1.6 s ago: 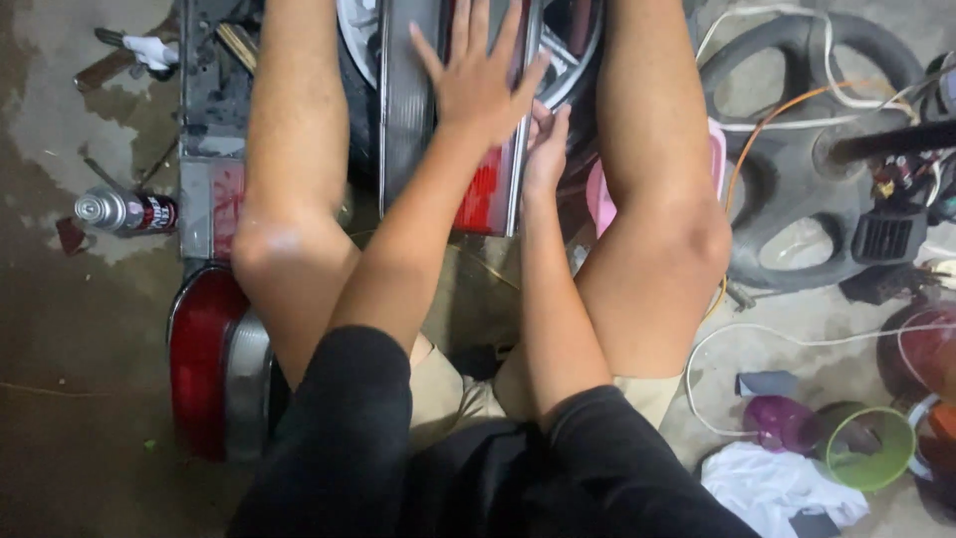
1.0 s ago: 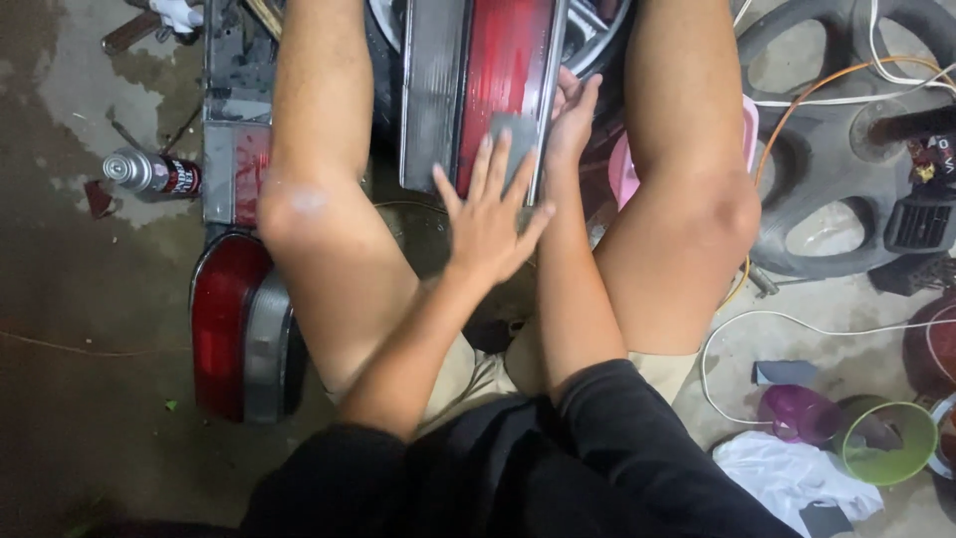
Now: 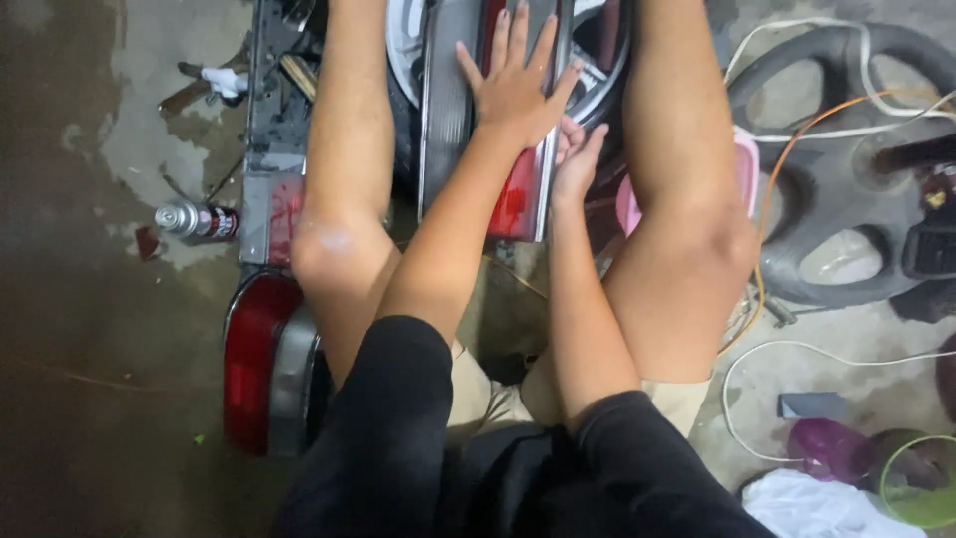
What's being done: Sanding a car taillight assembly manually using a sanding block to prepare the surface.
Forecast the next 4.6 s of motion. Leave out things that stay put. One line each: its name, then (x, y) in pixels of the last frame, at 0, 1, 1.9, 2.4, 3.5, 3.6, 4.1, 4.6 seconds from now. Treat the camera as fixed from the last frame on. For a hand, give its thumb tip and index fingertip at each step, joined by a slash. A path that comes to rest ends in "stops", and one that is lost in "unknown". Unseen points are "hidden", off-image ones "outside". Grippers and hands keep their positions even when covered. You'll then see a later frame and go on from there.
grey sandpaper piece: (517, 21) (501, 43) (499, 127) outside (522, 2) (511, 72) (512, 97) (527, 99)
red and clear rectangular taillight: (485, 112) (486, 116) (477, 106) (482, 104) (497, 102) (493, 106) (495, 103) (510, 113)
left hand: (575, 77)/(553, 25) (555, 119)/(518, 52) (545, 206)/(519, 139) (548, 73)/(522, 12) (566, 85)/(538, 17) (559, 153)/(532, 85) (557, 168)/(529, 107) (572, 172)/(542, 107)

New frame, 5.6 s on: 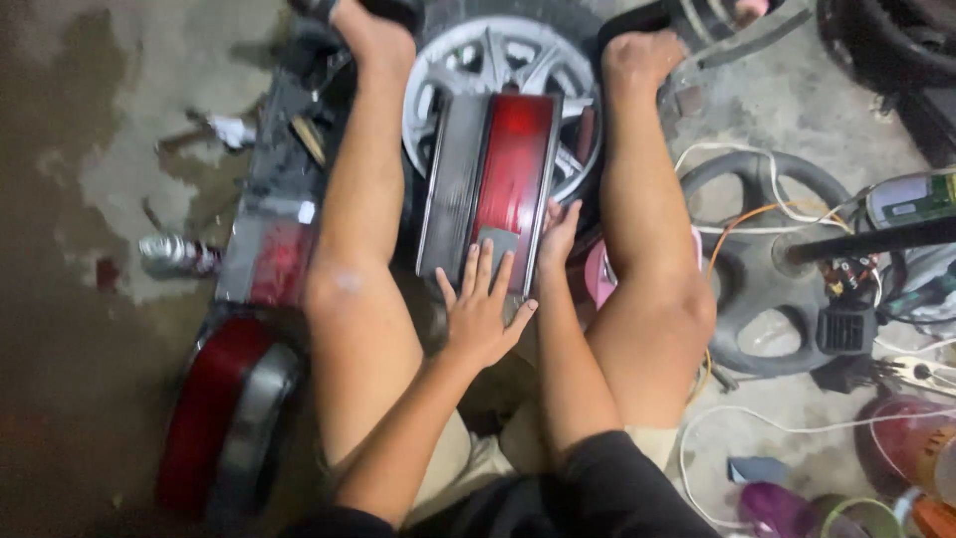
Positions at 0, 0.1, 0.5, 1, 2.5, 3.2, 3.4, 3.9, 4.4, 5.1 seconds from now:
grey sandpaper piece: (497, 247) (503, 247) (520, 95) (488, 288) (484, 265) (503, 222) (500, 221) (494, 169) (487, 255) (487, 257)
red and clear rectangular taillight: (490, 191) (498, 178) (495, 185) (479, 216) (479, 195) (492, 210) (489, 209) (490, 222) stops
left hand: (535, 297)/(512, 247) (534, 303)/(511, 254) (557, 139)/(529, 98) (525, 342)/(502, 292) (503, 314)/(496, 269) (529, 269)/(516, 224) (530, 274)/(513, 223) (533, 224)/(509, 168) (533, 306)/(501, 244) (529, 311)/(502, 250)
right hand: (586, 195)/(547, 192) (591, 195)/(551, 190) (588, 207)/(546, 199) (580, 217)/(536, 207) (511, 212)/(538, 204) (536, 224)/(548, 217) (532, 222)/(541, 217) (537, 196)/(529, 196) (532, 205)/(515, 213) (535, 199)/(529, 220)

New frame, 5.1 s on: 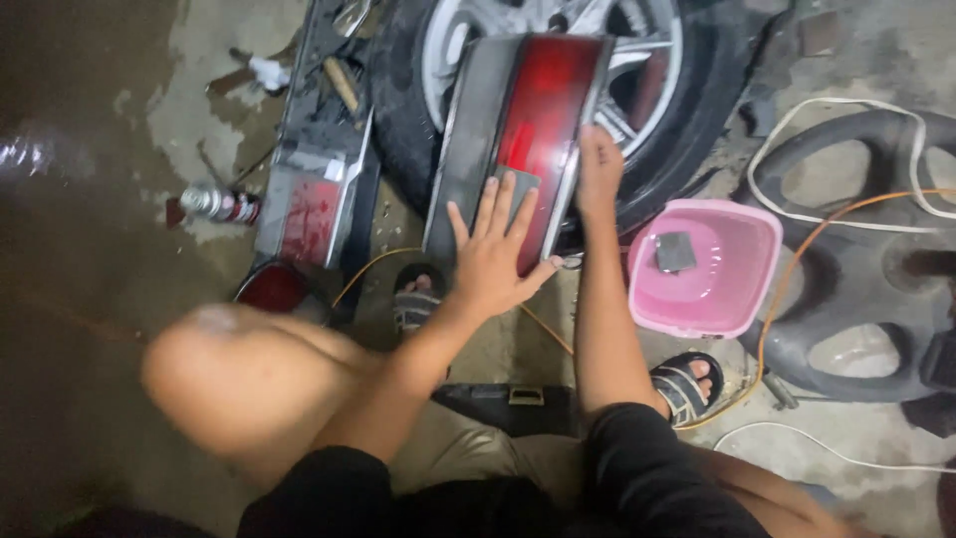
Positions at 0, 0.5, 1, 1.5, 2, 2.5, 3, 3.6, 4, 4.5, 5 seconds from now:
grey sandpaper piece: (517, 190) (530, 121) (538, 101) (528, 169) (528, 139) (538, 101) (550, 63) (548, 114) (550, 94) (566, 49) (560, 69)
left hand: (558, 254)/(535, 182) (574, 197)/(547, 120) (577, 180)/(555, 109) (567, 242)/(546, 171) (576, 211)/(553, 141) (578, 181)/(556, 101) (587, 144)/(563, 70) (588, 183)/(577, 116) (601, 165)/(579, 92) (611, 115)/(590, 52) (603, 141)/(584, 72)
right hand: (585, 123)/(576, 148) (578, 120)/(572, 139) (571, 128)/(568, 150) (680, 238)/(668, 249) (675, 196)/(663, 218) (591, 108)/(577, 117) (587, 123)/(593, 114) (606, 110)/(587, 115) (609, 119)/(586, 117) (611, 116)/(585, 122) (638, 116)/(596, 118)

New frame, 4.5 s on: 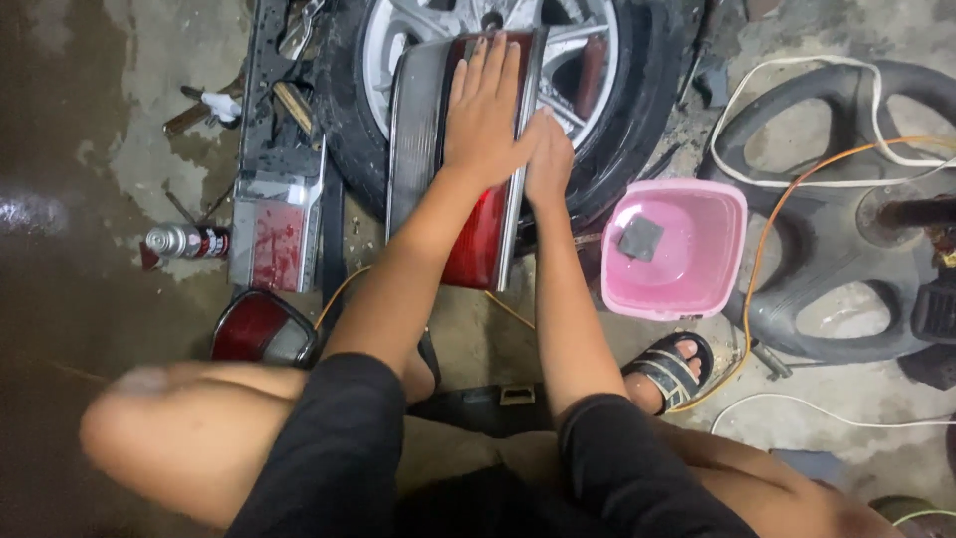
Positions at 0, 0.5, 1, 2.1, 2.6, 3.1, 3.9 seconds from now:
grey sandpaper piece: (487, 55) (484, 76) (476, 170) (468, 235) (465, 237) (440, 252) (443, 177)
red and clear rectangular taillight: (465, 158) (462, 158) (459, 156) (456, 154) (452, 149) (454, 154) (455, 138)
left hand: (543, 117)/(512, 55) (539, 144)/(508, 76) (530, 234)/(500, 162) (527, 293)/(493, 228) (525, 300)/(494, 234) (505, 313)/(466, 244) (517, 254)/(465, 176)
right hand: (545, 117)/(524, 124) (575, 112)/(535, 118) stops

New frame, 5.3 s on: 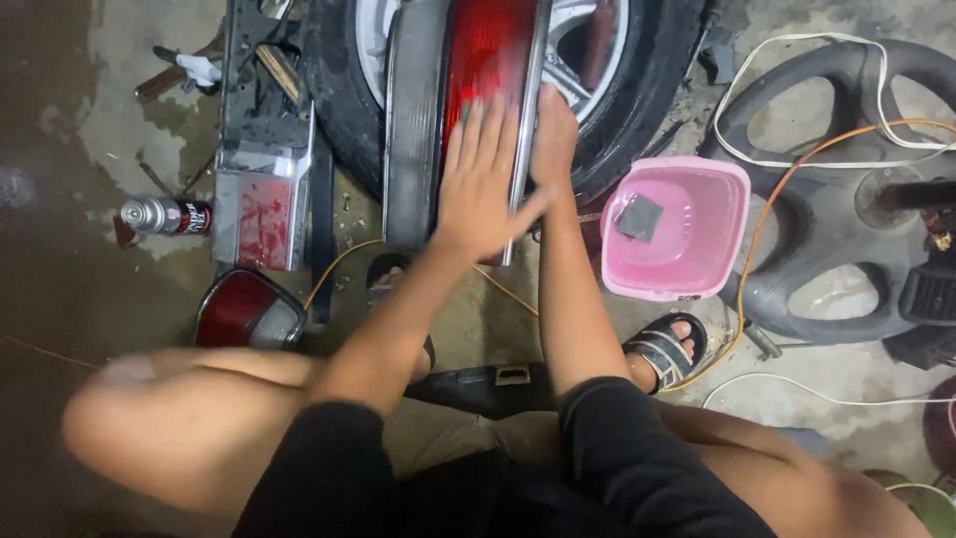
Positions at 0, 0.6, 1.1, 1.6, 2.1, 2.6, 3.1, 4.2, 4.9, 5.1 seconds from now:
grey sandpaper piece: (481, 117) (495, 80) (493, 115) (486, 185) (485, 183) (491, 79) (493, 103) (464, 87) (467, 74) (459, 179)
left hand: (552, 191)/(509, 112) (563, 165)/(526, 87) (563, 190)/(521, 114) (552, 250)/(513, 176) (554, 247)/(516, 170) (565, 159)/(526, 82) (564, 183)/(522, 108) (535, 168)/(487, 86) (538, 160)/(495, 69) (529, 249)/(485, 166)
right hand: (550, 93)/(528, 102) (557, 92)/(527, 98) (563, 92)/(528, 98) (563, 92)/(524, 99) (570, 92)/(528, 97) (540, 85)/(527, 92) (539, 85)/(530, 91) (540, 83)/(529, 91) (545, 76)/(536, 99) (545, 71)/(538, 93)

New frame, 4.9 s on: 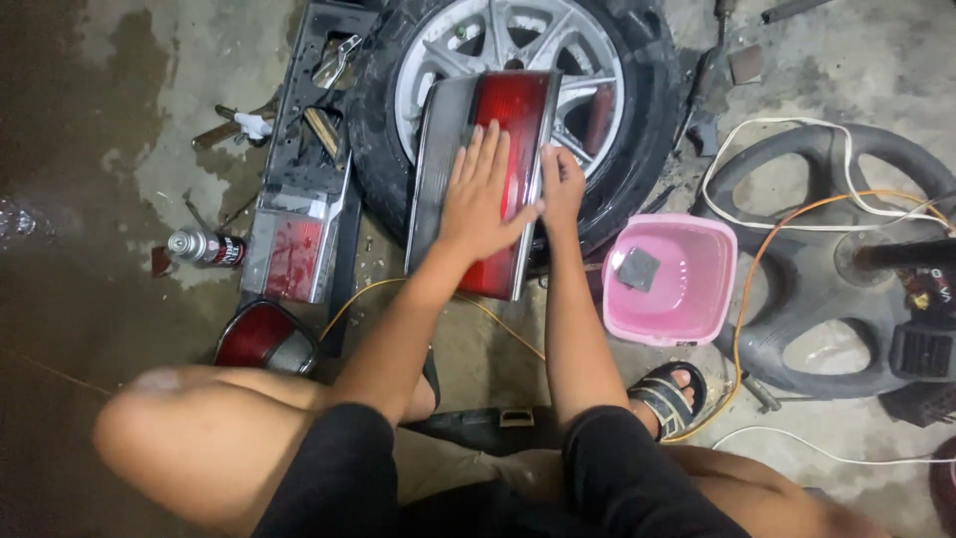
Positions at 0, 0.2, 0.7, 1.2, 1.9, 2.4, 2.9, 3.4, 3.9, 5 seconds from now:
grey sandpaper piece: (484, 140) (472, 225) (486, 164) (498, 114) (498, 132) (508, 89) (504, 160) (498, 229) (514, 141) (523, 128)
left hand: (541, 213)/(507, 138) (532, 290)/(495, 215) (545, 232)/(509, 159) (557, 181)/(523, 108) (554, 201)/(519, 132) (564, 159)/(531, 92) (554, 230)/(528, 158) (554, 289)/(526, 220) (564, 205)/(540, 142) (581, 193)/(548, 132)

